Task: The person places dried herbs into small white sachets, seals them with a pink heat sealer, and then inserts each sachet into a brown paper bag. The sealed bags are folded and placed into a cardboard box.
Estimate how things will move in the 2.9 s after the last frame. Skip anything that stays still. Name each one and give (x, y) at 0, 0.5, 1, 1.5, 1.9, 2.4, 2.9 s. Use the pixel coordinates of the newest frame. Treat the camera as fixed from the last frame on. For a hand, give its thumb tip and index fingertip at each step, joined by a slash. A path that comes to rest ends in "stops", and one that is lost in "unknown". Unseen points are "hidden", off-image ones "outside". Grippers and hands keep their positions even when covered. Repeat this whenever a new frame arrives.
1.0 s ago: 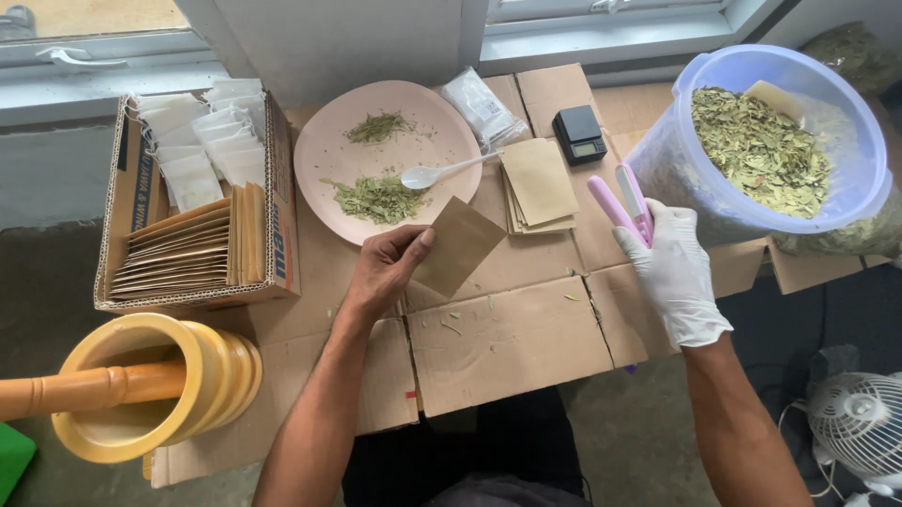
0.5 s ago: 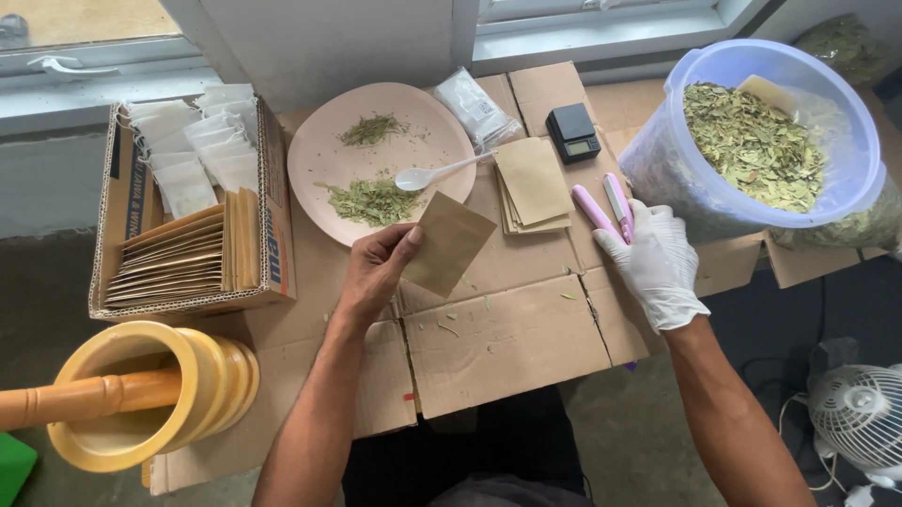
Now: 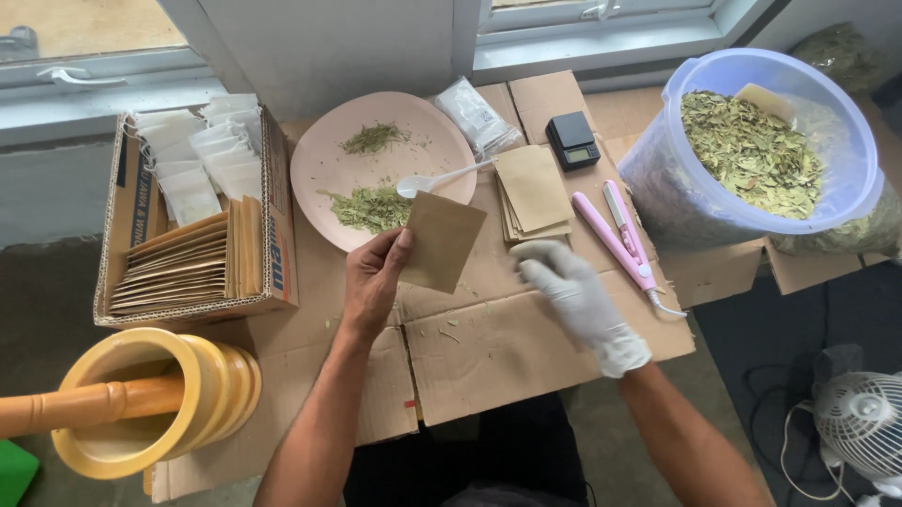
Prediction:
brown paper bag: (443, 242) (448, 241) (454, 268) (466, 268) (454, 272) (230, 90) (123, 142)
left hand: (409, 233)/(424, 229) (413, 233)/(433, 229) (427, 248)/(422, 228) (433, 260)/(433, 250) (416, 274)/(426, 263) (171, 116)/(171, 116) (34, 173)/(37, 165)
right hand: (519, 270)/(513, 251) (466, 253)/(472, 247) (481, 268)/(477, 255) (491, 261)/(480, 248) (480, 260)/(474, 251) (515, 206)/(502, 185) (514, 249)/(506, 234)

